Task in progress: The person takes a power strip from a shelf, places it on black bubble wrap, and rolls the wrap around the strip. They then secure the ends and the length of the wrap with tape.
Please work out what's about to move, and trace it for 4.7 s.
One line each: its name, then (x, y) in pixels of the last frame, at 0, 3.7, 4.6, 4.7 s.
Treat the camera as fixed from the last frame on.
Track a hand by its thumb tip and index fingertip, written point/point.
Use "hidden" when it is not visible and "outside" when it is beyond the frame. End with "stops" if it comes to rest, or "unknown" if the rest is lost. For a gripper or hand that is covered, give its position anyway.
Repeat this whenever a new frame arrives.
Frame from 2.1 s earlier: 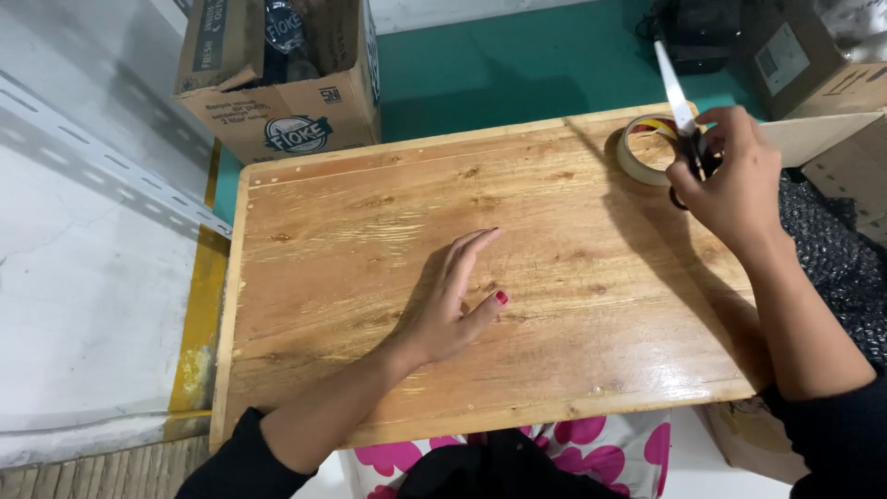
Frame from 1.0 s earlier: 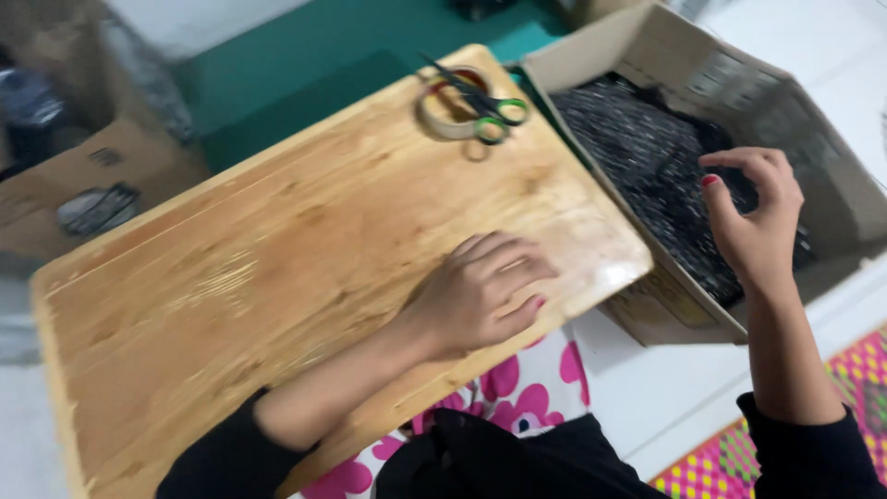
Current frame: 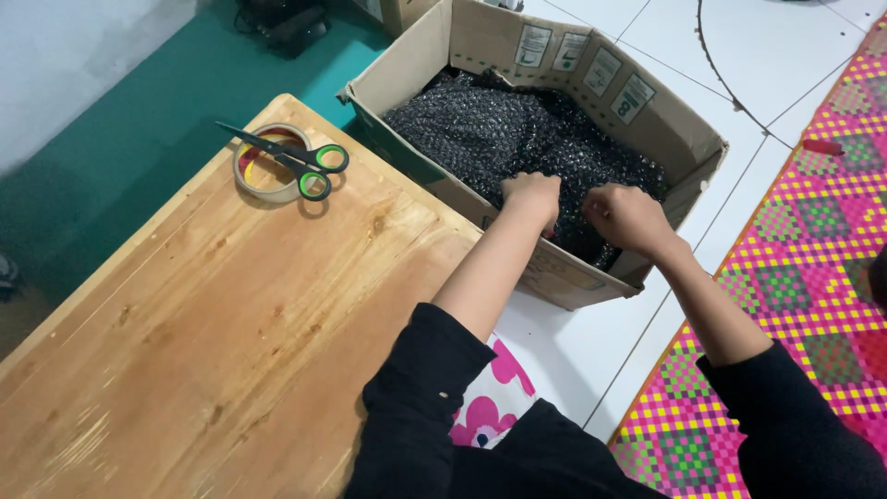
black bubble wrap sheet: (520, 150) (259, 377) (149, 431) (151, 427)
left hand: (542, 230)/(553, 187) outside outside outside

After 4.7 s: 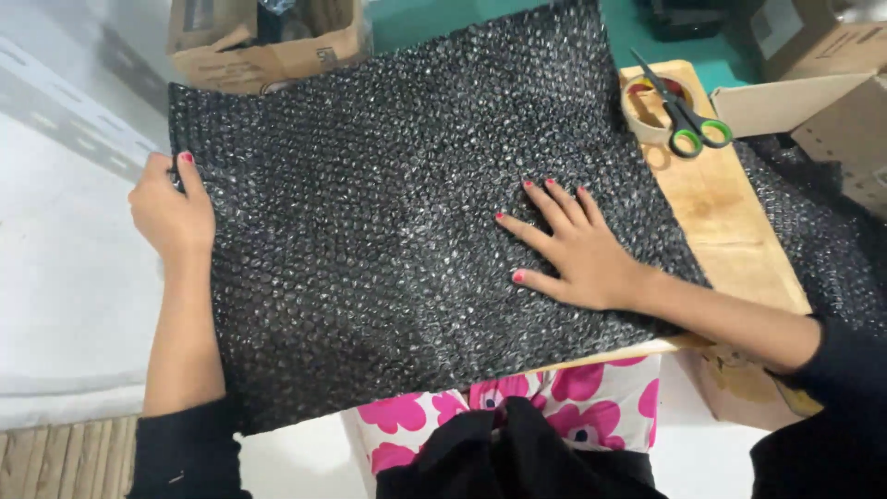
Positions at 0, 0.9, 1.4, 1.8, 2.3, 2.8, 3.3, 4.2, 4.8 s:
black and green scissors: (678, 112) (686, 84) (708, 78) (704, 77) (722, 94) stops
roll of clear tape: (654, 108) (669, 100) (685, 88) (683, 90) (697, 96) stops
black bubble wrap sheet: (423, 222) (482, 221) (470, 228) stops
left hand: (176, 156)/(177, 175) (492, 288)/(492, 205) (513, 325)/(528, 231) (519, 326)/(529, 225) (440, 215)/(412, 150) (414, 224)/(391, 172) (376, 194)/(344, 126) outside outside
right hand: (514, 276)/(496, 218) (649, 111)/(684, 72) (659, 107)/(710, 50) (653, 110)/(711, 48) (560, 213)/(549, 152) (560, 220)/(553, 164) (566, 218)/(554, 169) (569, 222)/(561, 168) (569, 218)/(562, 164)

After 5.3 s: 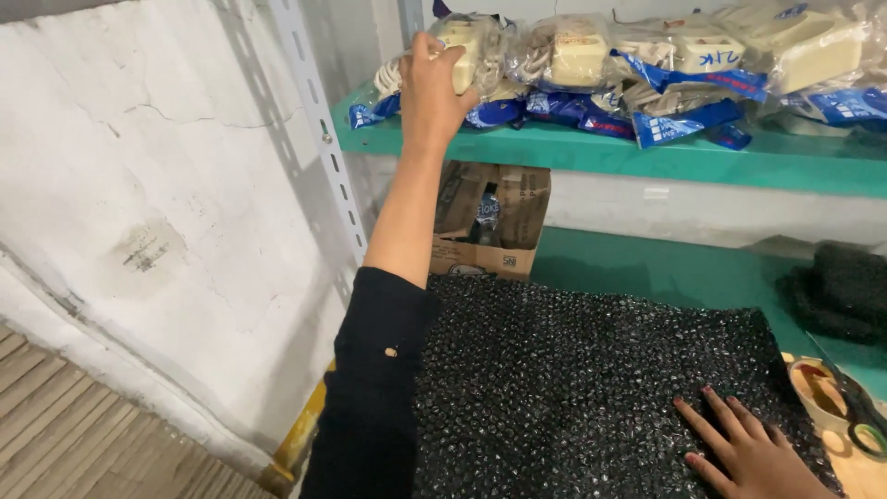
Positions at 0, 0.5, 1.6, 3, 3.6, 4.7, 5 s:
cream power strip in a plastic bag: (467, 53) (466, 37) (631, 437) (606, 465) (605, 466) (601, 420) (599, 416)
left hand: (468, 89)/(459, 48) (447, 73)/(463, 38) (510, 477)/(532, 479) (518, 464)/(541, 444) (518, 465)/(539, 439) (515, 412)/(539, 395) (513, 413)/(537, 396)
right hand: (678, 455)/(674, 398) (679, 454)/(673, 398) (869, 414)/(745, 345) outside/(697, 444) outside/(691, 447) (693, 445)/(686, 403) (700, 444)/(689, 404)

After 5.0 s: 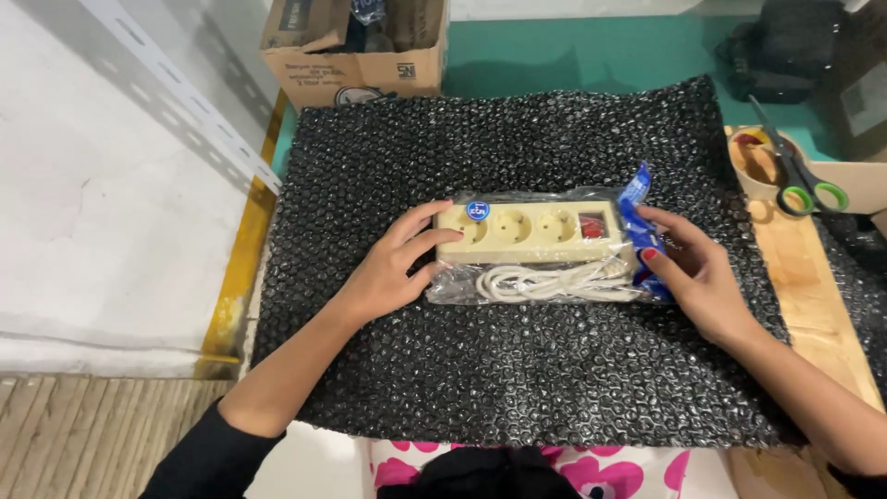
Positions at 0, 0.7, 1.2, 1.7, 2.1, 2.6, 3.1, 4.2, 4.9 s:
black bubble wrap sheet: (513, 263) (513, 263) (513, 263) (518, 253) (522, 261) (516, 295) (516, 257) stops
cream power strip in a plastic bag: (535, 245) (538, 248) (535, 248) (535, 250) (535, 250) (534, 290) (531, 286) hidden hidden
left hand: (438, 263)/(460, 239) (435, 263)/(457, 239) (428, 265)/(458, 233) (447, 462)/(495, 374) (436, 443)/(486, 383) (421, 475)/(481, 424) (390, 330)/(394, 354) (383, 268)/(375, 274) (267, 250)/(268, 249)
right hand: (645, 252)/(634, 211) (638, 258)/(630, 215) (653, 260)/(654, 212) (611, 421)/(563, 377) (633, 428)/(571, 392) outside/(585, 432) (680, 378)/(669, 372) (622, 255)/(625, 261) (626, 257)/(630, 267)

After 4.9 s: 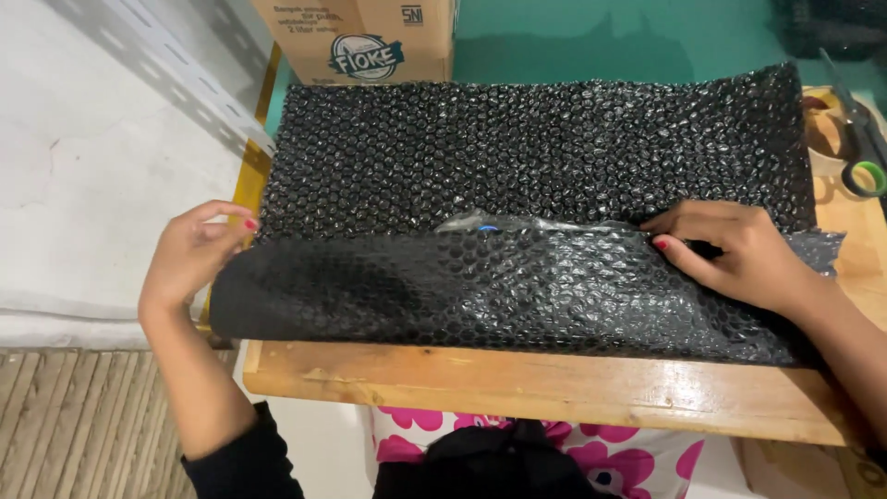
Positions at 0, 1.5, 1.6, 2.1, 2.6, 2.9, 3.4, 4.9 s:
left hand: (252, 224)/(255, 222) (536, 313)/(546, 254) (538, 274)/(541, 212) (529, 241)/(533, 228) (525, 239)/(533, 228) (534, 239)/(531, 236) (532, 234)/(530, 238) (523, 245)/(502, 263)
right hand: (660, 243)/(662, 254) (660, 246)/(660, 253) (661, 245)/(662, 256) (667, 246)/(677, 263) (576, 252)/(581, 231) (581, 241)/(574, 236) (584, 239)/(577, 238) (592, 267)/(585, 261)

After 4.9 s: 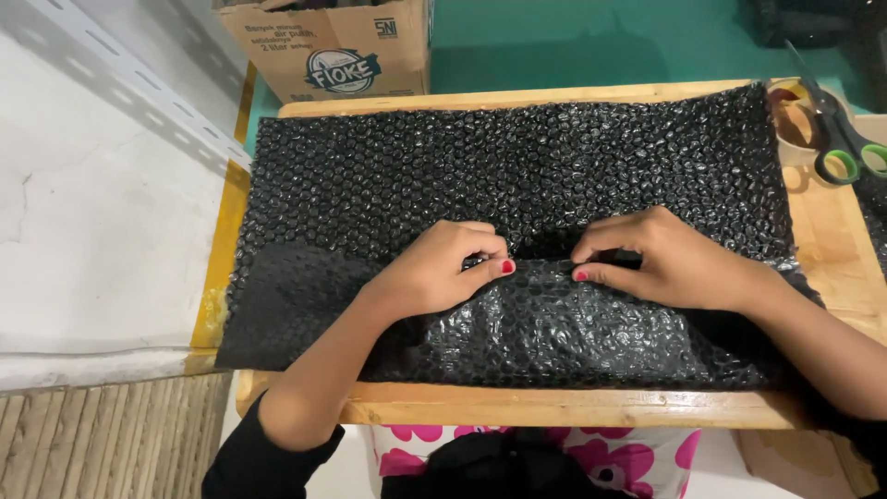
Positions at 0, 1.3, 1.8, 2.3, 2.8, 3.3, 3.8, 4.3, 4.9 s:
black bubble wrap sheet: (516, 247) (512, 256) (510, 261) (492, 273) (497, 266) (496, 266) (510, 265) (511, 258) (517, 257)
piece of clear tape: hidden hidden outside outside outside outside (615, 50) (552, 266) (537, 283)
left hand: (508, 263)/(489, 282) (581, 431)/(572, 307) (532, 329)/(545, 277) (554, 365)/(548, 279) (548, 345)/(548, 284) (537, 329)/(546, 285) (564, 383)/(547, 281) (515, 371)/(525, 301) (503, 368)/(513, 317)
right hand: (578, 283)/(571, 276) (574, 292)/(571, 293) (565, 173)/(549, 134) outside outside outside (628, 51)/(637, 67) (560, 302)/(580, 274) (549, 317)/(560, 275)

